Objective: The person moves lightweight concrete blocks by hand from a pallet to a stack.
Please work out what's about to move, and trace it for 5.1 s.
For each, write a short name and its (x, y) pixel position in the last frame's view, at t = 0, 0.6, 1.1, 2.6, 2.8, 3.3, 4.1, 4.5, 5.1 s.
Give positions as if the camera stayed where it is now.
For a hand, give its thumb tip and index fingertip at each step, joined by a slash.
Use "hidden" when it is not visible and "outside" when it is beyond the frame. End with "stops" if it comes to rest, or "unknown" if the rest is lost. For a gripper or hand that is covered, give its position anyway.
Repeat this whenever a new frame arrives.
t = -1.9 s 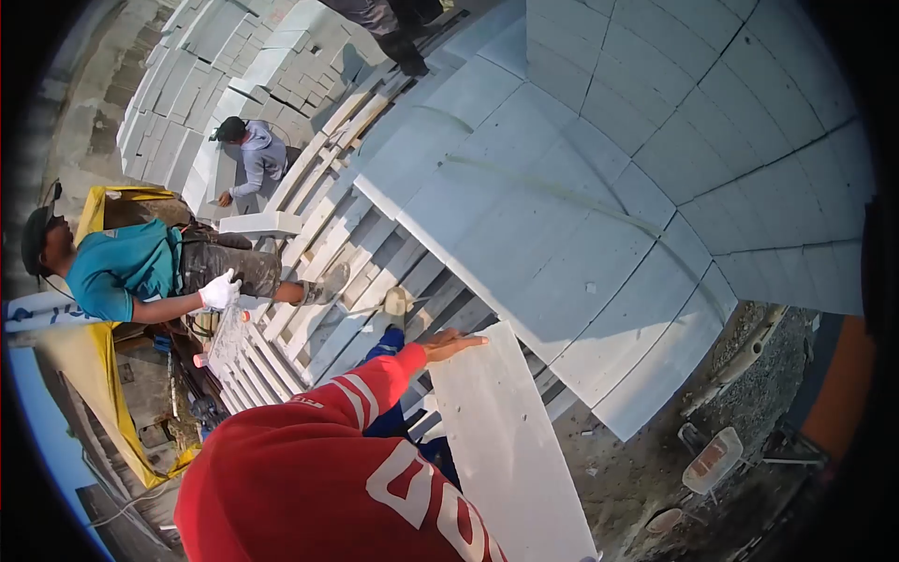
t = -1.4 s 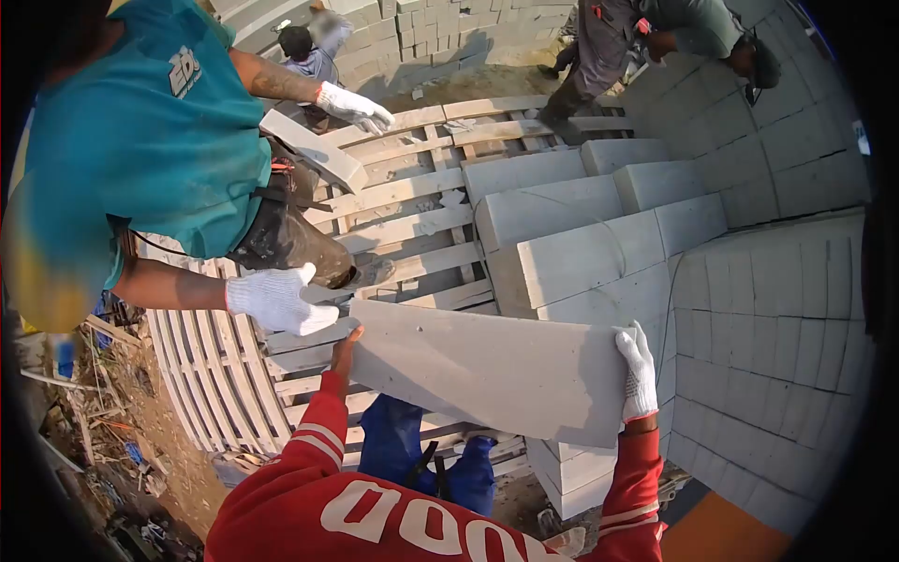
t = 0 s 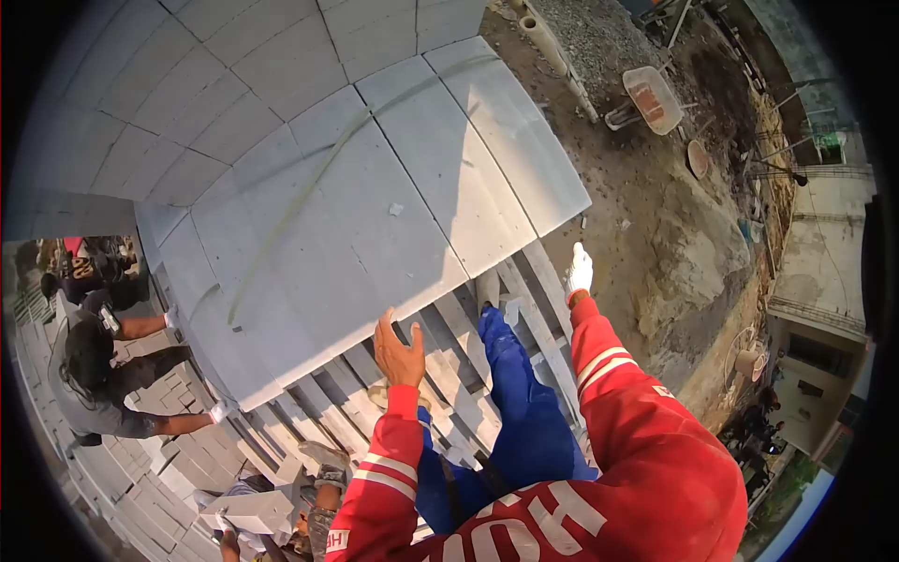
light gray concrete block: (513, 133) (528, 142) (527, 152) (523, 149) (538, 146) (543, 137) (566, 191) (568, 189) (580, 193)
left hand: (414, 327)/(390, 310) (487, 193)/(471, 164) (487, 194)/(468, 165) (543, 244)/(550, 203) (552, 239)/(564, 200) (563, 230)/(532, 217) (580, 265)/(558, 269) (547, 222)/(540, 225) (562, 224)/(557, 223)
right hand: (576, 243)/(575, 249) (580, 200)/(577, 208) (576, 196)/(577, 206) (564, 207)/(569, 201) (571, 197)/(576, 193) (567, 193)/(571, 189) (634, 253)/(618, 250) (634, 255)/(619, 252) (643, 254)/(626, 251)

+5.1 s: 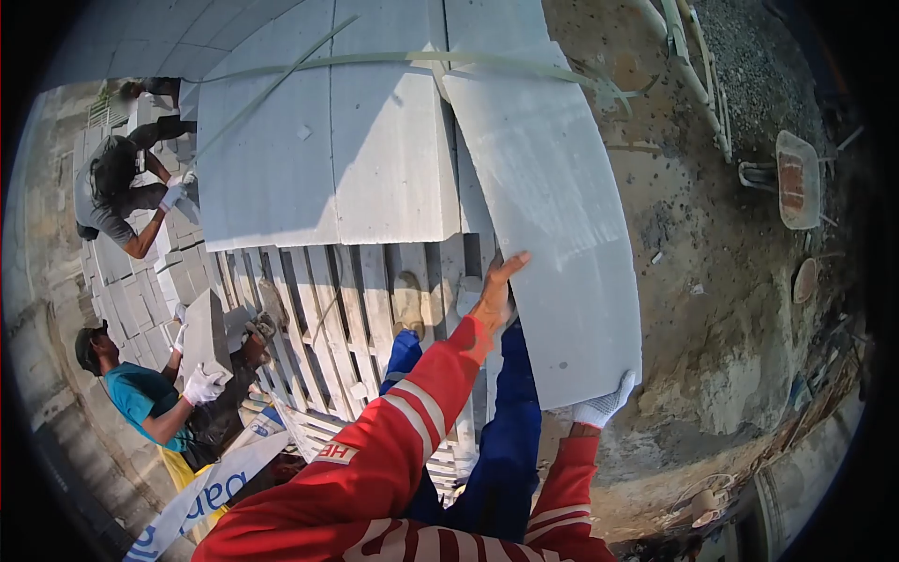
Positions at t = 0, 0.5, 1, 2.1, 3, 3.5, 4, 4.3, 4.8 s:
light gray concrete block: (555, 225) (619, 415) (403, 341) (279, 266) stops
light gray concrete block: (391, 126) (391, 126) (391, 126) (391, 126) (420, 117) (437, 116) (442, 158) (475, 212) (458, 272)
left hand: (524, 254)/(532, 248) (592, 473)/(604, 466) (369, 354)/(385, 354) (257, 254)/(264, 282) (352, 237)/(382, 197) (378, 226)/(402, 207) (402, 299)/(395, 293) (415, 356)/(420, 340) (421, 339)/(432, 316)
right hand: (633, 373)/(621, 348) (724, 518)/(720, 495) (459, 370)/(458, 360) (313, 266)/(330, 279) (448, 209)/(484, 185) (481, 198)/(513, 172) (460, 295)/(487, 273) (534, 289)/(524, 281) (500, 336)/(503, 319)

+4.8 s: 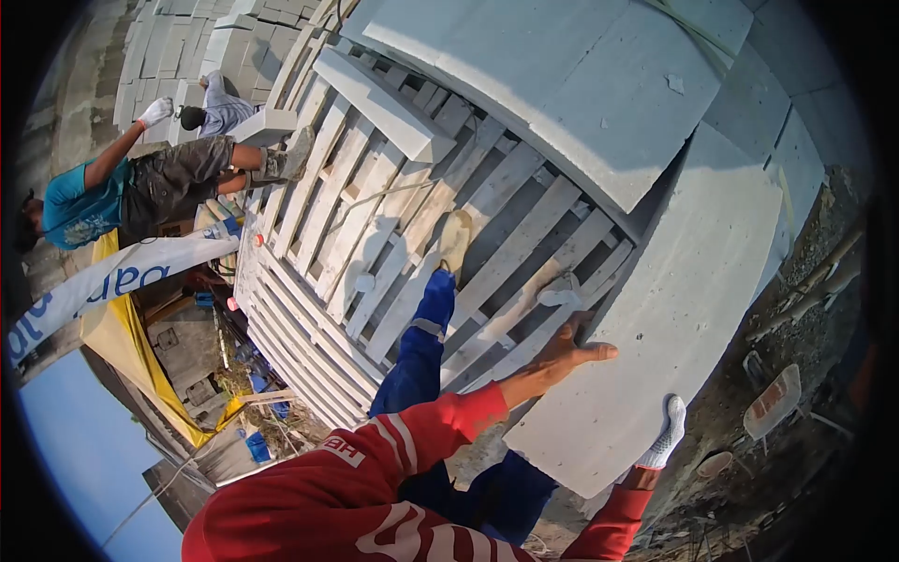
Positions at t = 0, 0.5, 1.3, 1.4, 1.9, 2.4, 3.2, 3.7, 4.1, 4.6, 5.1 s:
light gray concrete block: (660, 316) (567, 411) (341, 139) (339, 129) (327, 125) (336, 127) stops
light gray concrete block: (639, 98) (639, 98) (639, 98) (639, 98) (639, 98) (639, 98) (671, 90) (683, 109) (675, 116) (597, 173) (610, 190)
left hand: (613, 356)/(594, 320) (549, 516)/(576, 522) (324, 166)/(341, 176) (325, 184)/(327, 188) (367, 380)/(360, 386) (399, 200)/(407, 200) unknown
right hand: (677, 401)/(663, 378) (592, 521)/(635, 480) (313, 153)/(324, 123) (315, 142)/(326, 113) (323, 152)/(322, 120) (504, 201)/(505, 207) (693, 137)/(700, 151) (722, 174)/(714, 172) (696, 186)/(692, 189) (694, 145)/(710, 131) (702, 42)/(730, 83)

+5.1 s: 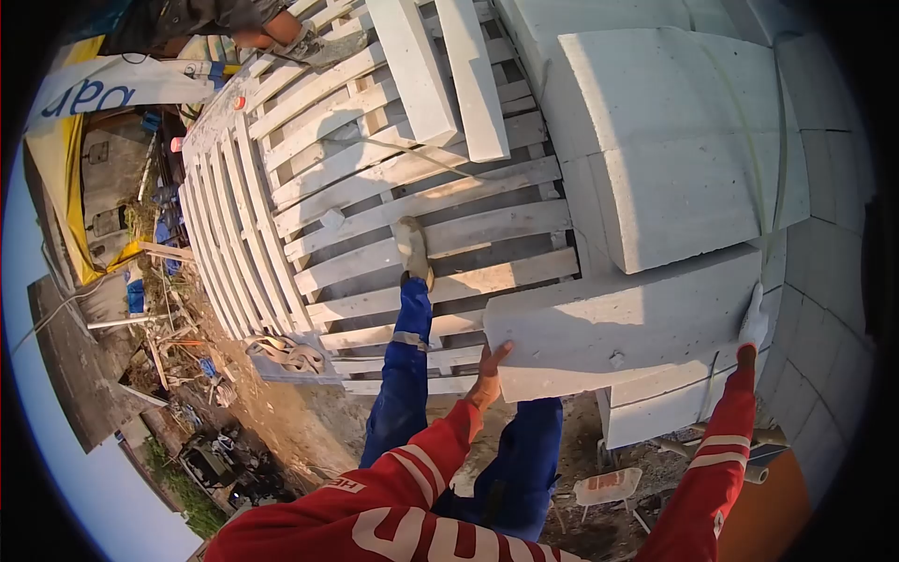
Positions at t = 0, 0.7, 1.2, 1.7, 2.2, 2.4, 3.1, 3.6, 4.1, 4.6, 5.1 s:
light gray concrete block: (618, 326) (346, 251) (357, 151) (370, 132) (387, 136) stops
light gray concrete block: (695, 190) (695, 190) (695, 190) (695, 190) (695, 190) (709, 202) (723, 185) (723, 198) (713, 261) (648, 298) (647, 304)
left hand: (509, 343)/(507, 327) (276, 213)/(293, 204) (324, 83)/(323, 82) (347, 88)/(335, 70) (600, 185)/(578, 173) (614, 175)/(612, 170) (607, 183)/(578, 181) (648, 193)/(635, 193) (618, 312)/(603, 303) (507, 348)/(528, 352) (507, 345)/(528, 352)
right hand: (759, 286)/(747, 316) (495, 314)/(500, 340) (438, 196)/(431, 212) (433, 203)/(440, 219) (653, 320)/(649, 319) (676, 367)/(670, 359) (698, 238)/(703, 253) (696, 243)/(711, 262) (704, 335)/(703, 325) (644, 333)/(705, 337) (767, 193)/(770, 203)

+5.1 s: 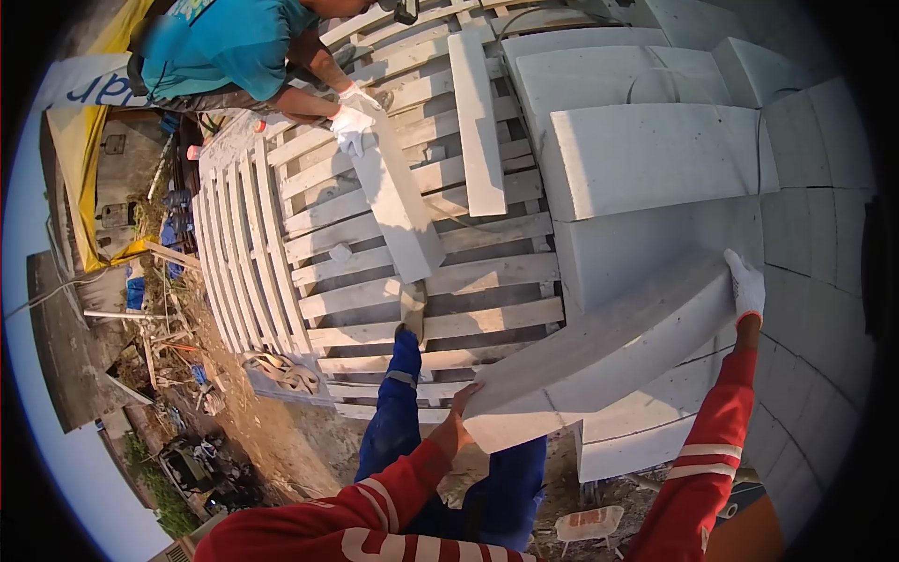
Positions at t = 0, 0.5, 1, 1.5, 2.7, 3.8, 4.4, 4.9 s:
light gray concrete block: (604, 351) (573, 370) (373, 389) (383, 344) (422, 197) (397, 176) stops
light gray concrete block: (663, 157) (663, 157) (663, 157) (663, 157) (663, 157) (663, 157) (657, 251) (594, 280)
left hand: (482, 380)/(501, 388) (448, 360)/(463, 366) (273, 343)/(284, 351) (306, 285)/(315, 294) (408, 130)/(395, 107) (611, 299)/(590, 267) (565, 294)/(557, 271) (478, 322)/(474, 298)
right hand: (729, 251)/(737, 259) (736, 327)/(727, 337) (516, 414)/(513, 417) (498, 385)/(495, 389) (456, 293)/(451, 302) (637, 410)/(642, 405) (636, 321)/(638, 319) (571, 376)/(548, 353)

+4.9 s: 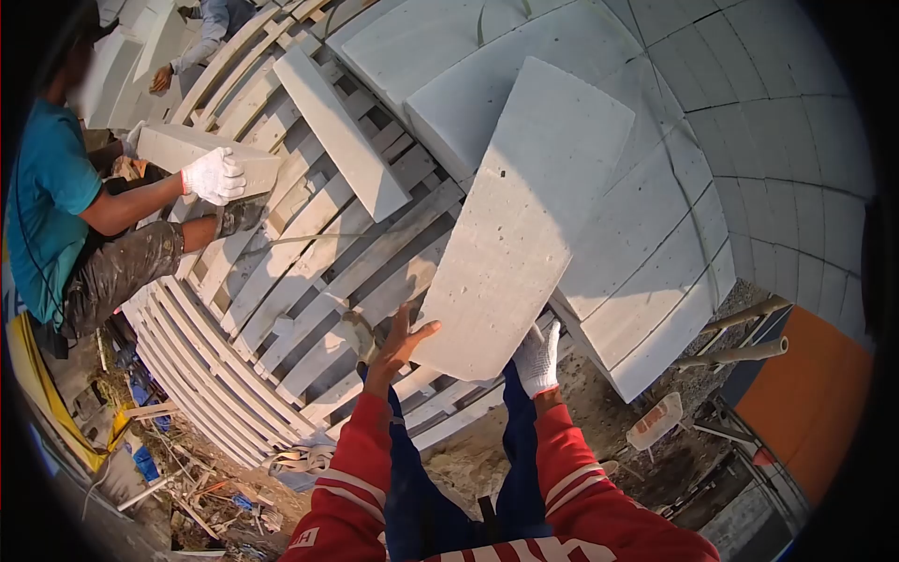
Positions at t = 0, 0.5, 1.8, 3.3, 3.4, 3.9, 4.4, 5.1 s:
light gray concrete block: (523, 218) (518, 222) (331, 233) hidden hidden hidden hidden hidden
left hand: (432, 323)/(417, 301) (488, 198)/(465, 188) (313, 227)/(335, 224) unknown
right hand: (555, 321)/(519, 311) (559, 306)/(530, 297) (368, 295)/(387, 266) unknown

